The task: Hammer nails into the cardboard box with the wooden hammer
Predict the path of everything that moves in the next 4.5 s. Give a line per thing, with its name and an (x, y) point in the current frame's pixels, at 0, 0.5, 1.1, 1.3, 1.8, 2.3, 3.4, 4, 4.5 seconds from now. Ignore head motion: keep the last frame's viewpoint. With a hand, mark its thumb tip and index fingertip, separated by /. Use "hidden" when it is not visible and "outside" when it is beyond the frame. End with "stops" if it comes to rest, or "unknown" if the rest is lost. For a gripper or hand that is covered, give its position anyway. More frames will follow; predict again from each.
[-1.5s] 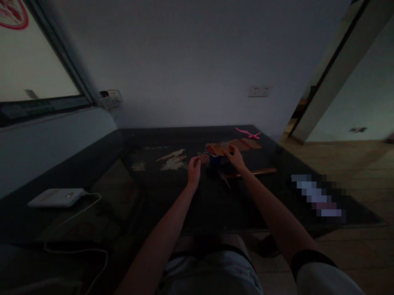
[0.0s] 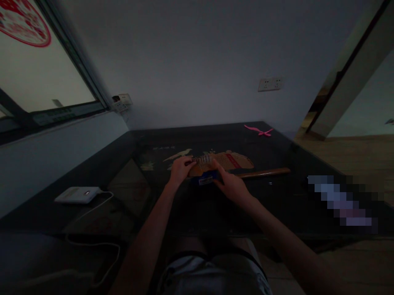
brown cardboard piece with red tape: (220, 161) (219, 164) (216, 163) (215, 164) stops
left hand: (195, 162)/(195, 164) (195, 162)/(194, 164) (195, 162)/(195, 163) (195, 162)/(195, 163) (187, 155)/(189, 158) (144, 178)/(146, 177) (140, 180)/(144, 177) (144, 181)/(148, 180) (143, 178)/(145, 178)
right hand: (214, 179)/(213, 161) (205, 159)/(205, 156) (203, 155)/(203, 153) (204, 157)/(204, 155) (203, 160)/(204, 159) (203, 155)/(204, 156) unknown

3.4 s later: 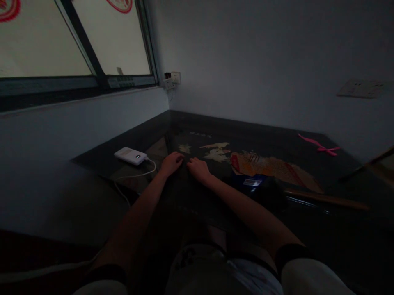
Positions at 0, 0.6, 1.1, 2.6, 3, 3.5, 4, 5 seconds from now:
left hand: (182, 160)/(185, 158) (186, 162)/(188, 162) (187, 160)/(187, 160) (196, 156)/(197, 156) (183, 163)/(183, 163) (183, 164)/(184, 162) (182, 163)/(185, 162) (270, 182)/(276, 159)

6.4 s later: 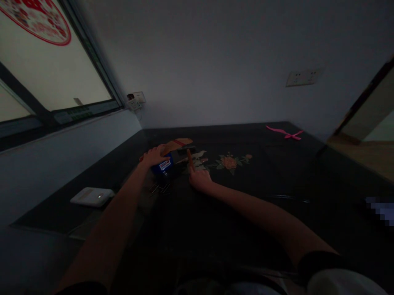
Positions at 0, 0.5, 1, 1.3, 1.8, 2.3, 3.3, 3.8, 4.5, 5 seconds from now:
left hand: (170, 157)/(164, 145) (175, 152)/(167, 145) (225, 173)/(221, 181) (244, 208)/(234, 214) (244, 204)/(243, 206) (245, 205)/(243, 206) (245, 206)/(243, 207) (245, 208)/(244, 207) stops
right hand: (190, 180)/(191, 174) (185, 177)/(186, 171) (219, 185)/(216, 181) (234, 186)/(224, 186) (232, 191)/(222, 184) stops

